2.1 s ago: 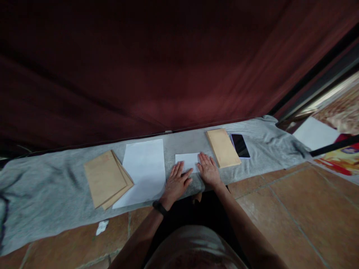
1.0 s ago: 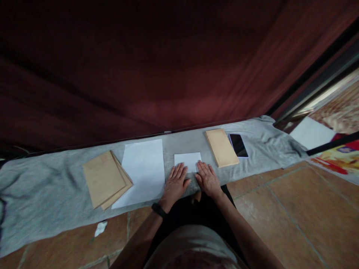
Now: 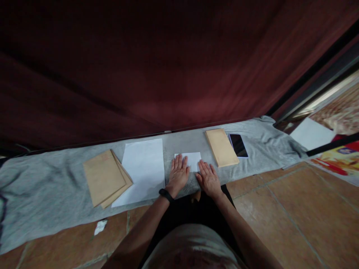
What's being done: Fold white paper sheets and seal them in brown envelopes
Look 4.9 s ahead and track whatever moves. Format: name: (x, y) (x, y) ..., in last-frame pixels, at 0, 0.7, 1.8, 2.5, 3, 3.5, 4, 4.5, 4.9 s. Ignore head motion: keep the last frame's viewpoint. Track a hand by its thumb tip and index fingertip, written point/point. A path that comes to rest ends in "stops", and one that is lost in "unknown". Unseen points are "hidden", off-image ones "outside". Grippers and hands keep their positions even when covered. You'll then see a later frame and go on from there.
left hand: (188, 168)/(186, 158) (198, 167)/(202, 159) (186, 170)/(181, 160) (179, 169)/(173, 161) (174, 163)/(171, 158) (177, 165)/(176, 167) (180, 166)/(180, 165) (179, 169)/(175, 164) (183, 169)/(184, 165)
right hand: (197, 175)/(198, 163) (201, 175)/(199, 166) (198, 174)/(196, 164) (194, 175)/(195, 164) (198, 165)/(193, 162) (199, 161)/(195, 158) (190, 171)/(188, 161) (189, 176)/(188, 166) (190, 177)/(188, 166)

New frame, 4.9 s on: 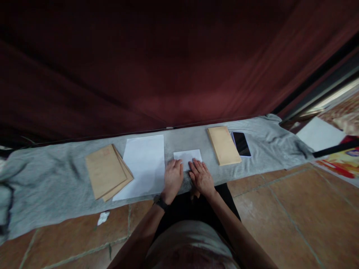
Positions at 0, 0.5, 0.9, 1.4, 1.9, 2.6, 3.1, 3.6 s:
left hand: (184, 165)/(185, 162) (191, 167)/(184, 156) (186, 168)/(179, 157) (182, 168)/(180, 157) (186, 169)/(182, 157) (192, 180)/(188, 165) (190, 184)/(183, 167) (187, 185)/(177, 170)
right hand: (190, 174)/(189, 163) (192, 173)/(190, 164) (196, 171)/(199, 160) (184, 166)/(183, 157) (189, 163)/(189, 154) (194, 163)/(196, 153) unknown

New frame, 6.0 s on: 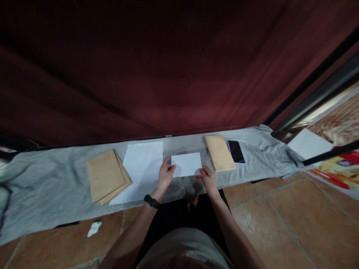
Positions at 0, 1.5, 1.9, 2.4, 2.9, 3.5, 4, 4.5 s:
left hand: (174, 165)/(170, 158) (185, 173)/(179, 161) (183, 174)/(178, 162) (183, 174)/(179, 162) (183, 173)/(179, 162) (190, 174)/(189, 163) (186, 172)/(182, 162) (186, 173)/(181, 162)
right hand: (200, 168)/(198, 168) (195, 175)/(194, 165) (190, 173)/(189, 163) (194, 170)/(195, 161) (196, 170)/(196, 161) (197, 170)/(197, 161) (197, 170)/(197, 161) (192, 164)/(190, 158)

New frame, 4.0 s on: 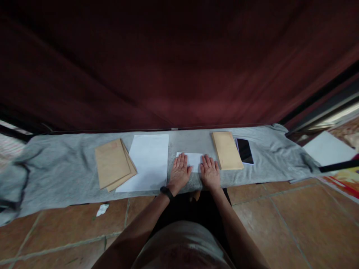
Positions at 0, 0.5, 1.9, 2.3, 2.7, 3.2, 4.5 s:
brown envelope: (112, 163) (112, 163) (112, 163) (112, 163) (112, 163) (112, 162) (156, 158)
left hand: (191, 167)/(187, 156) (191, 168)/(187, 157) (189, 176)/(185, 163) (188, 177)/(184, 164) (178, 176)/(176, 165) (121, 174)/(102, 171) (159, 174)/(153, 173)
right hand: (202, 166)/(202, 157) (197, 159)/(196, 153) (201, 157)/(199, 154) (194, 167)/(194, 158) (196, 168)/(198, 158) stops

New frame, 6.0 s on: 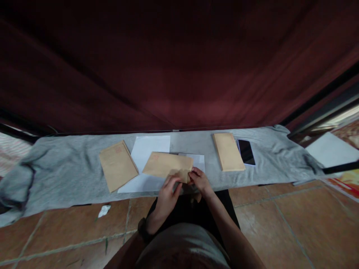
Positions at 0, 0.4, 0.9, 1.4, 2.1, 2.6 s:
folded white paper: (196, 162) (196, 162) (191, 164) (199, 157) (200, 169) (201, 167)
brown envelope: (167, 166) (161, 164) (158, 160) stops
left hand: (182, 185)/(183, 180) (172, 176)/(175, 163) (170, 168)/(169, 158) (169, 171)/(170, 160) (188, 174)/(191, 167) (190, 167)/(193, 160)
right hand: (188, 173)/(188, 173) (187, 168)/(184, 168) (199, 161)/(197, 155) (213, 163)/(210, 162) (203, 172)/(203, 169) (206, 173)/(205, 176)

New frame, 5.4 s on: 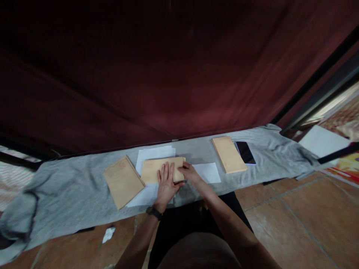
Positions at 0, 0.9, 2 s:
brown envelope: (163, 170) (197, 185) (198, 186)
left hand: (182, 181)/(172, 165) (195, 203)/(200, 174) (191, 203)/(196, 177)
right hand: (178, 169)/(177, 168) (212, 187)/(208, 182) (215, 184)/(211, 187)

